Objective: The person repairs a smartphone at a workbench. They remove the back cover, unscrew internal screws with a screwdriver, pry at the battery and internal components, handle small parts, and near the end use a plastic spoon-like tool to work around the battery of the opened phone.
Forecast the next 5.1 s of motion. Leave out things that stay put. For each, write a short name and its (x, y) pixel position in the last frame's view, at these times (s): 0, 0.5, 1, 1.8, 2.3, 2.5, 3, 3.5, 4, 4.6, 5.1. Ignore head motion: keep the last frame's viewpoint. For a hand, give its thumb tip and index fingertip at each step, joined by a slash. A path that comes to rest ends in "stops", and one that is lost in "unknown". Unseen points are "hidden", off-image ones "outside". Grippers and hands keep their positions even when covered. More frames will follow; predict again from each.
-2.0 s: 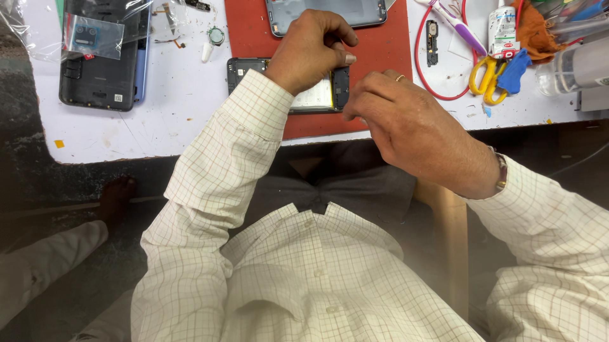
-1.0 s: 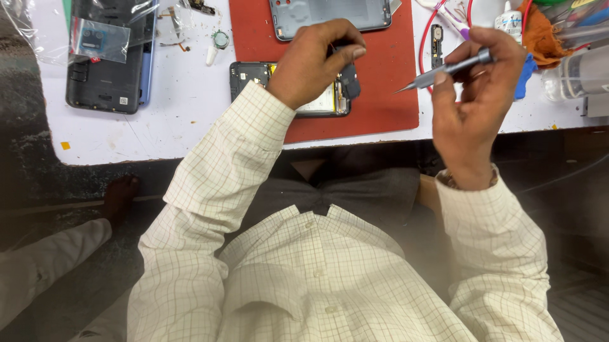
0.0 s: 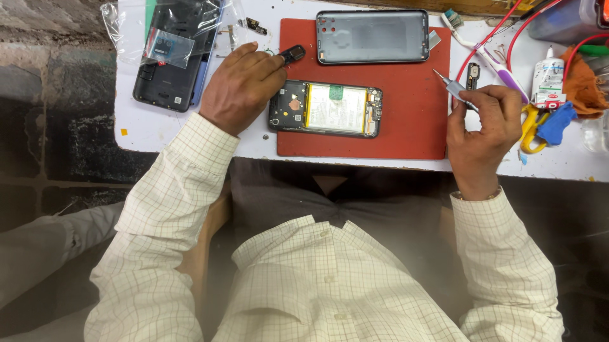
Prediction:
gray precision screwdriver: (464, 96) (458, 96) (477, 90) stops
small black speaker module: (289, 55) (281, 39) (285, 46) (272, 46) (249, 58) (248, 61) (257, 58) (244, 60) stops
left hand: (276, 74)/(280, 72) (269, 47)/(266, 24) (280, 47)/(271, 21) (261, 50)/(247, 20) (238, 63)/(231, 51) (232, 68)/(231, 57) (257, 82)/(244, 67) (291, 144)/(270, 73) (288, 138)/(269, 67) stops
right hand: (462, 105)/(462, 96) (458, 108)/(462, 95) (366, 80)/(374, 66) (278, 39)/(285, 31) (386, 47)/(387, 42) (406, 104)/(412, 94) (364, 145)/(394, 73) (363, 145)/(418, 68) (374, 131)/(427, 60) (393, 104)/(397, 80) (386, 98)/(388, 81)

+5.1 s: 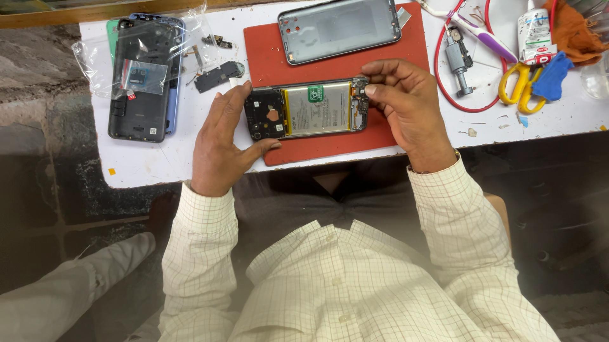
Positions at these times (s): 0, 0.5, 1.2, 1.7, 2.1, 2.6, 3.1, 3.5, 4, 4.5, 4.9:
opened smartphone with exposed battery: (306, 109) (308, 109) (317, 112) stops
gray precision screwdriver: (458, 63) (458, 63) (458, 63) (458, 63) (456, 60) (499, 76) (475, 99) (455, 102) (384, 128) (381, 118) (389, 111)
clear plastic bag with small parts: (139, 60) (139, 60) (139, 60) (139, 60) (139, 60) (156, 81) stops
left hand: (280, 145)/(247, 82) (281, 146)/(249, 81) (289, 150)/(263, 91) (276, 139)/(259, 99) (259, 64)/(252, 58) (278, 40)/(269, 38) (248, 36)/(246, 39) (263, 73)/(244, 64) (321, 120)/(299, 107) (324, 121)/(305, 111) (325, 118)/(310, 103)
right hand: (370, 87)/(368, 69) (361, 85)/(361, 57) (378, 104)/(384, 75) (476, 70)/(481, 64) (453, 66)/(462, 55) (490, 84)/(498, 73) (471, 94)/(476, 80) (443, 108)/(458, 90) (380, 139)/(385, 118) (391, 121)/(398, 98) (403, 118)/(420, 98)

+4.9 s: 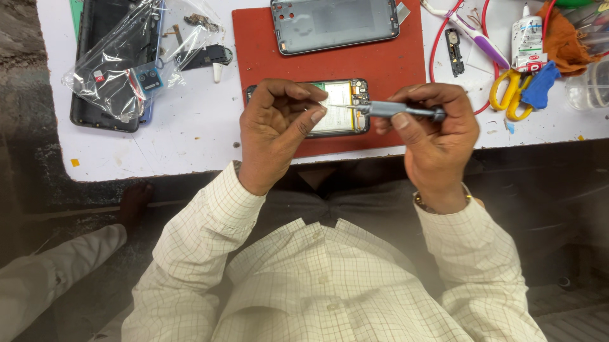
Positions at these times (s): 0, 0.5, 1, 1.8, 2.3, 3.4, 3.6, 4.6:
gray precision screwdriver: (392, 109) (420, 78) (401, 68) (377, 60) (380, 56) (378, 57) (379, 47) (386, 56)
left hand: (316, 112)/(301, 95) (282, 146)/(262, 91) (281, 147)/(262, 89) stops
right hand: (398, 116)/(417, 96) (414, 82)/(433, 61) (396, 74)/(407, 55) (374, 79)/(369, 45) (369, 76)/(367, 35) (356, 70)/(360, 33) (360, 72)/(366, 9) (379, 68)/(376, 43)

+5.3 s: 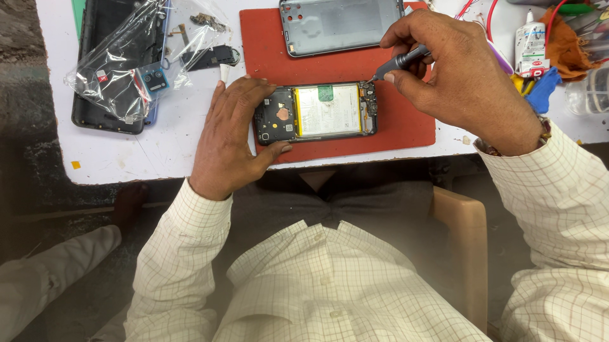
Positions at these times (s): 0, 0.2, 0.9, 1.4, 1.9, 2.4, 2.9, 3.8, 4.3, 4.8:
gray precision screwdriver: (400, 62) (400, 62) (389, 62) (387, 60) (387, 62) (391, 64) (386, 64) (388, 64) (393, 56) (394, 57)
left hand: (287, 148)/(270, 89) (287, 148)/(270, 89) (287, 148)/(270, 90) (287, 148)/(269, 87) (287, 148)/(270, 88) (289, 147)/(270, 89) (287, 147)/(269, 88) (288, 148)/(270, 88) (374, 84)/outside (371, 65)/outside
right hand: (392, 73)/(391, 46) (392, 74)/(392, 46) (373, 74)/(371, 41) (374, 79)/(371, 38) (374, 78)/(367, 41) (375, 74)/(374, 46) (370, 78)/(376, 46) (373, 81)/(371, 44) (370, 65)/(375, 25) (373, 71)/(375, 24)

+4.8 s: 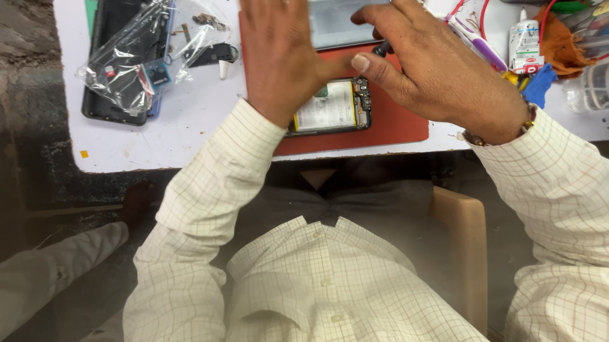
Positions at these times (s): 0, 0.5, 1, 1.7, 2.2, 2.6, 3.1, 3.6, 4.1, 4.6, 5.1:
gray precision screwdriver: (382, 50) (377, 57) (374, 51) (378, 53) (376, 58) (378, 53) (378, 56) (405, 71) (423, 68) (426, 76) (426, 76)
left hand: (364, 61)/outside (366, 61)/outside (353, 55)/outside (284, 148)/(264, 74) (284, 145)/(259, 68) (285, 146)/(261, 69) (282, 145)/(261, 71) (283, 146)/(261, 71) (308, 114)/(304, 95) (344, 77)/(338, 74) (345, 79)/(343, 73)
right hand: (361, 63)/(363, 19) (368, 67)/(358, 25) (379, 61)/(364, 19) (370, 63)/(364, 39) (366, 63)/(367, 35) (367, 69)/(373, 36) (370, 73)/(378, 39) (407, 80)/(403, 72) (419, 70)/(428, 61) (422, 77)/(433, 71) (422, 78)/(434, 72)

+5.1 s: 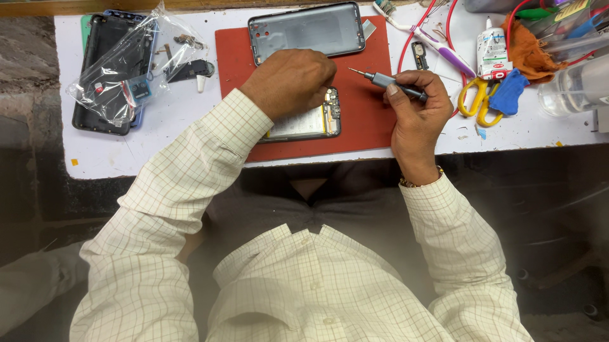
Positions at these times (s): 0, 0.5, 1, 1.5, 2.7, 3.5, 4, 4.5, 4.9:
opened smartphone with exposed battery: (285, 114) (285, 114) (285, 114) (285, 114) (285, 114) (309, 67) (324, 50) (324, 59) (322, 63)
gray precision screwdriver: (390, 84) (392, 83) (391, 83) (397, 81) (406, 89) (403, 92) stops
left hand: (319, 88)/(317, 83) (322, 75)/(319, 78) (327, 78)/(320, 76) (238, 28)/(226, 26) (239, 29)/(232, 30) (323, 105)/(294, 54) outside outside outside
right hand: (391, 86)/(401, 79) (391, 85)/(402, 79) (392, 85)/(402, 79) (393, 83)/(404, 79) (407, 100)/(406, 96) (336, 89)/(346, 57) (340, 15)/outside (340, 34)/(342, 3) (336, 41)/(339, 12)

